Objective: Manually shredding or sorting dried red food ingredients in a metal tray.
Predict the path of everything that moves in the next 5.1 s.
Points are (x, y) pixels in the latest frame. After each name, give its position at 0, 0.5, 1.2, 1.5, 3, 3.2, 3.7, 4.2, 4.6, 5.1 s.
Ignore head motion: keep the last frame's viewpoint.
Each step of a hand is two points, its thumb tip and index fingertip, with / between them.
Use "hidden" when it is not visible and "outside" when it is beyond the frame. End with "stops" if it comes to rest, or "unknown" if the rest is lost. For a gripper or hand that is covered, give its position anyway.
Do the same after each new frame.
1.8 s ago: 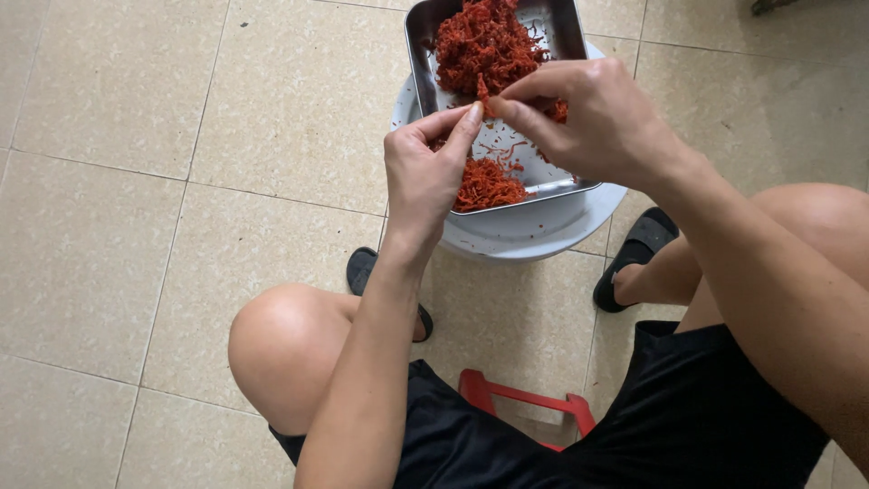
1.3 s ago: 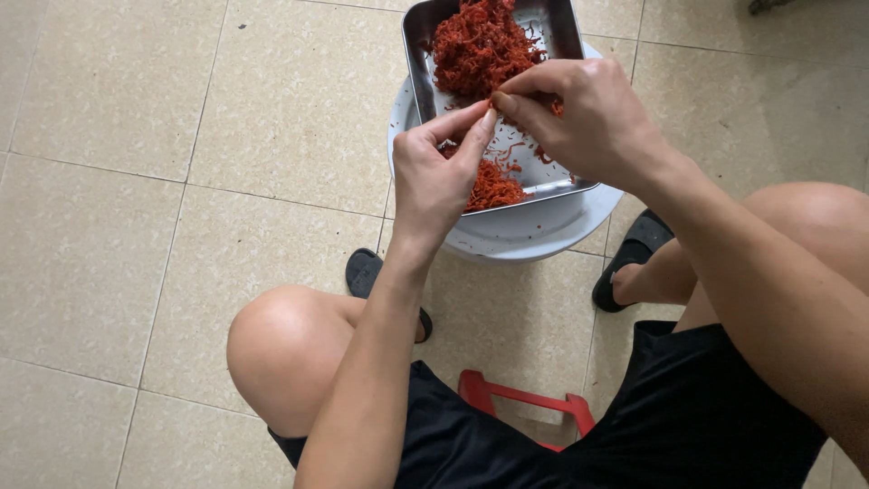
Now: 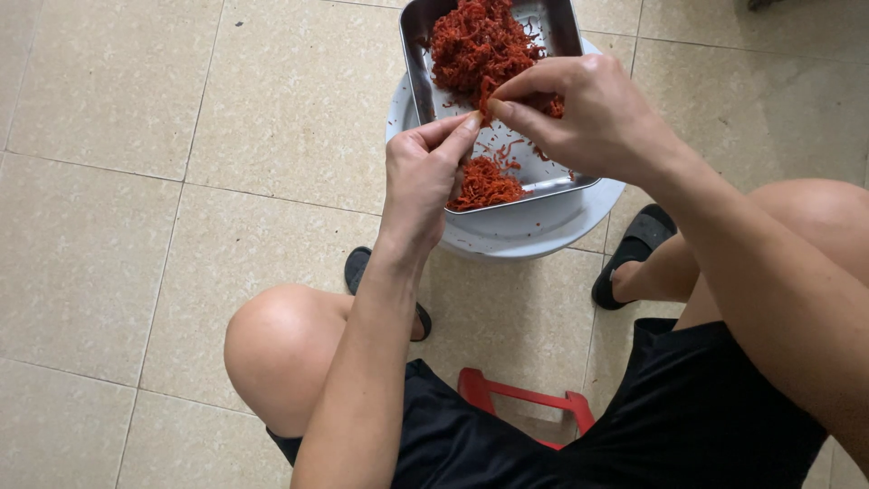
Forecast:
piece of dried red food: (485, 109) (480, 105) (478, 104) (464, 108) (478, 109) (471, 109) (487, 110) (475, 111) (487, 110) (474, 107)
handful of red shreds: hidden (435, 145) (432, 146) (430, 146) (449, 143) (432, 138) (449, 142) (441, 141) (453, 144) (439, 141)
left hand: (475, 124)/(482, 117) (480, 123)/(478, 110) (483, 127)/(476, 110) (466, 126)/(460, 114) (463, 123)/(468, 109) (463, 120)/(462, 110) (480, 126)/(480, 113) (465, 132)/(462, 109) (475, 126)/(477, 108) (466, 126)/(463, 111)
right hand: (500, 113)/(500, 97) (500, 119)/(496, 111) (499, 116)/(497, 110) (519, 93)/(516, 85) (510, 113)/(500, 111) (513, 105)/(513, 99) (504, 117)/(493, 105) (520, 106)/(510, 95) (507, 112)/(504, 112) (517, 116)/(513, 106)

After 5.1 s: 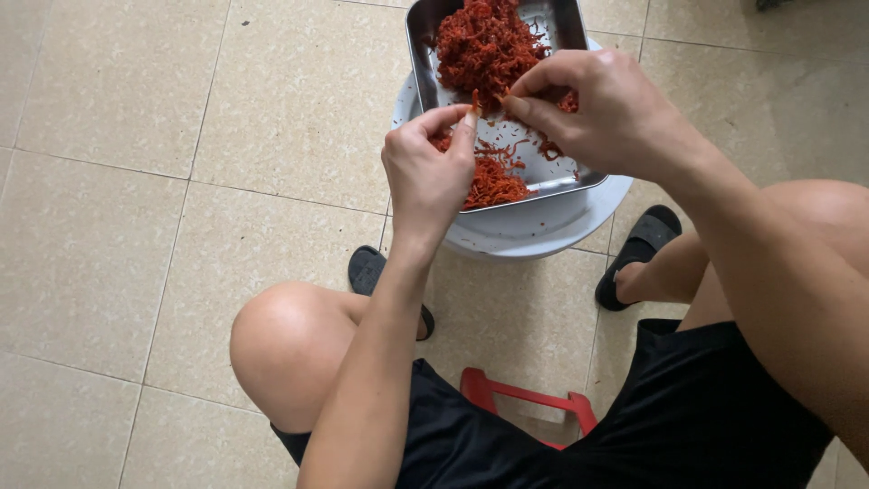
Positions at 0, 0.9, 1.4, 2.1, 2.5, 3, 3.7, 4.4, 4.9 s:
piece of dried red food: (475, 105) (474, 115) (493, 105) (497, 98) (495, 99) (499, 94) (497, 87) (495, 87) (473, 86)
left hand: (466, 125)/(464, 109) (471, 124)/(470, 114) (487, 120)/(487, 105) (491, 117)/(489, 100) (487, 115)/(489, 99) (486, 124)/(498, 92) (486, 117)/(493, 86) (495, 108)/(493, 90) (466, 107)/(466, 87)
right hand: (518, 114)/(515, 103) (524, 91)/(524, 81) (512, 119)/(512, 111) (516, 113)/(516, 106) (514, 99)/(513, 84) (511, 101)/(510, 94) (512, 97)/(506, 92) (502, 99)/(504, 89) (516, 82)/(517, 72)

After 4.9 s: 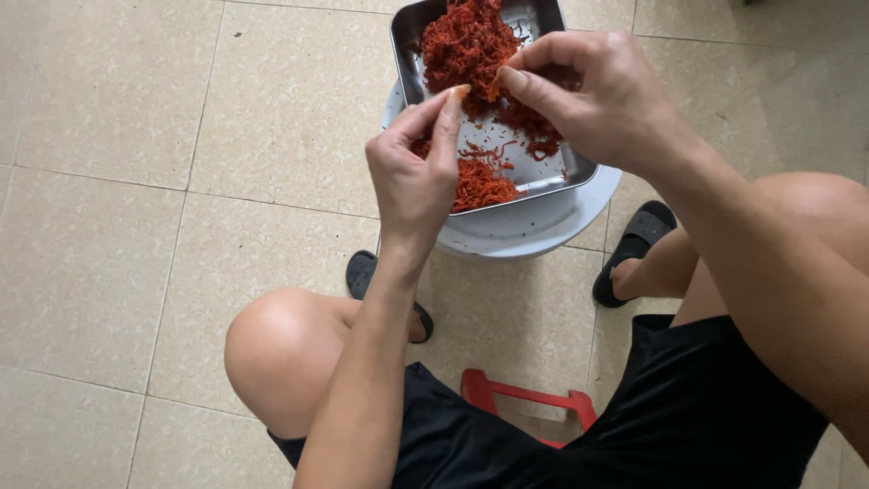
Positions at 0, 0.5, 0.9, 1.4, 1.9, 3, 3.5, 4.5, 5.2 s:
piece of dried red food: (464, 90) (476, 103) (477, 126) (476, 145) (474, 143) (474, 142) hidden hidden hidden
piece of dried red food: hidden hidden hidden hidden hidden hidden hidden (468, 127) (488, 85)
handful of red shreds: (422, 145) (432, 145) (440, 149) hidden hidden hidden (453, 144) hidden (441, 137)
left hand: (457, 110)/(458, 90) (467, 114)/(468, 100) (464, 133)/(465, 132) (457, 156)/(460, 155) (457, 157)/(463, 139) (456, 153)/(465, 154) (428, 87)/(480, 102) (451, 91)/(481, 122) (479, 106)/(485, 95)
right hand: (507, 85)/(508, 74) (492, 104)/(491, 97) (500, 120)/(511, 122) (499, 144)/(496, 138) (501, 141)/(492, 136) (498, 142)/(503, 129) (513, 138)/(504, 132) (476, 132)/(478, 117) (497, 93)/(496, 88)

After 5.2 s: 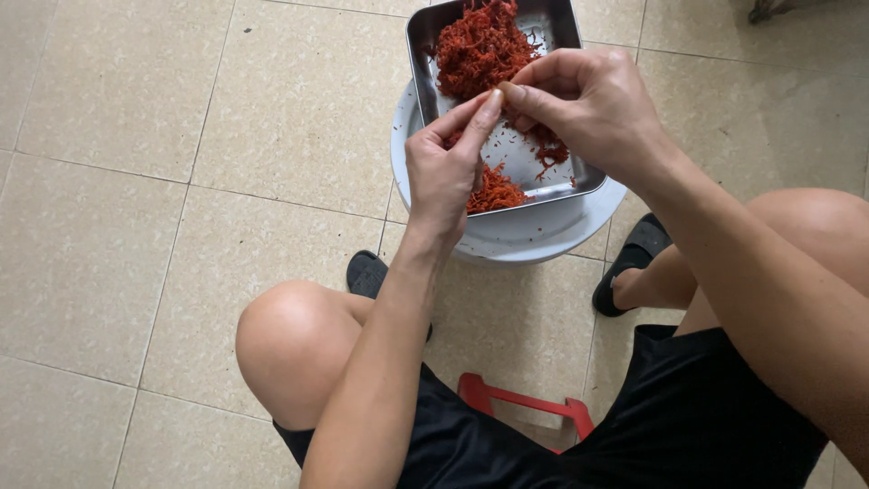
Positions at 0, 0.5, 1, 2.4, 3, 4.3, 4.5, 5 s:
piece of dried red food: (501, 90) (492, 95) (492, 100) (452, 86) (492, 95) (490, 96) (512, 86) (503, 93)
handful of red shreds: (452, 139) (446, 139) (445, 138) (401, 130) (445, 141) (449, 136) (438, 134) (449, 140)
left hand: (492, 109)/(497, 99) (483, 108)/(491, 94) (486, 104)/(490, 94) (432, 92)/(438, 87) (485, 109)/(485, 93) (466, 109)/(465, 92) (453, 108)/(452, 95) (501, 118)/(494, 101)
right hand: (510, 98)/(509, 93) (505, 103)/(501, 100) (500, 115)/(500, 104) (509, 108)/(518, 110) (504, 109)/(503, 96) (518, 107)/(516, 91) (537, 92)/(531, 74) (522, 99)/(521, 84)

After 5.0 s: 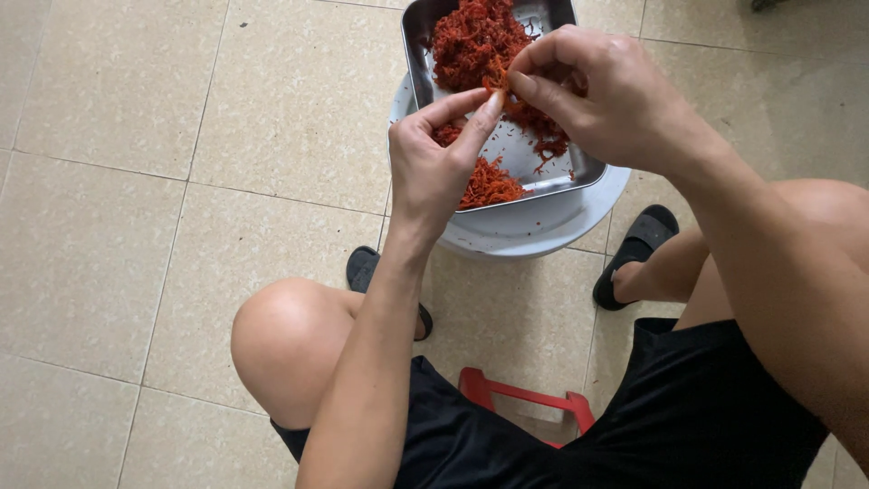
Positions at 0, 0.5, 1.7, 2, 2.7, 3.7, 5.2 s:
piece of dried red food: (501, 84) (507, 97) (498, 103) (492, 106) (498, 108) (483, 107) (490, 104)
left hand: (499, 110)/(492, 93) (504, 118)/(494, 101) (484, 117)/(480, 105) (491, 120)/(487, 107) (489, 124)/(493, 102) (476, 120)/(470, 100) (480, 119)/(482, 99)
right hand: (521, 90)/(519, 74) (519, 85)/(517, 71) (516, 96)/(520, 113) (519, 77)/(521, 68) (515, 114)/(511, 104) (512, 92)/(538, 93) (508, 112)/(508, 104)

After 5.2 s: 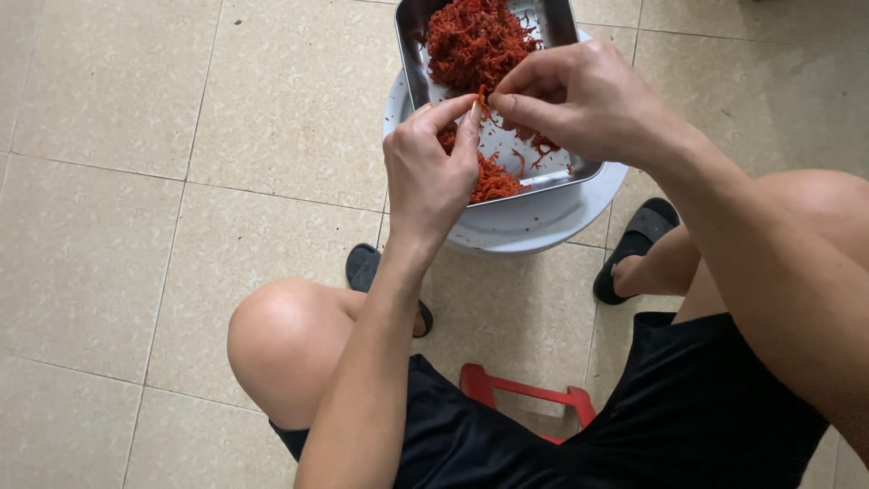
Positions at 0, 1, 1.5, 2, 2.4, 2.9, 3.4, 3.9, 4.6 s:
piece of dried red food: (483, 102) (493, 139) hidden hidden hidden hidden hidden hidden hidden
handful of red shreds: (447, 136) (457, 148) (454, 145) (451, 143) (449, 140) (457, 134) (439, 129) (470, 141) hidden
left hand: (473, 117)/(475, 97) (483, 147)/(471, 144) (464, 144)/(472, 143) (458, 151)/(468, 146) (459, 140)/(467, 141) (496, 124)/(495, 110) (468, 116)/(469, 110) (504, 148)/(504, 119) (494, 163)/(497, 159)
right hand: (501, 110)/(501, 102) (513, 137)/(512, 124) (517, 125)/(501, 116) (534, 128)/(524, 114) (567, 133)/(572, 132) (515, 119)/(510, 113) (524, 103)/(509, 102) (509, 105)/(504, 106) (508, 127)/(509, 126)

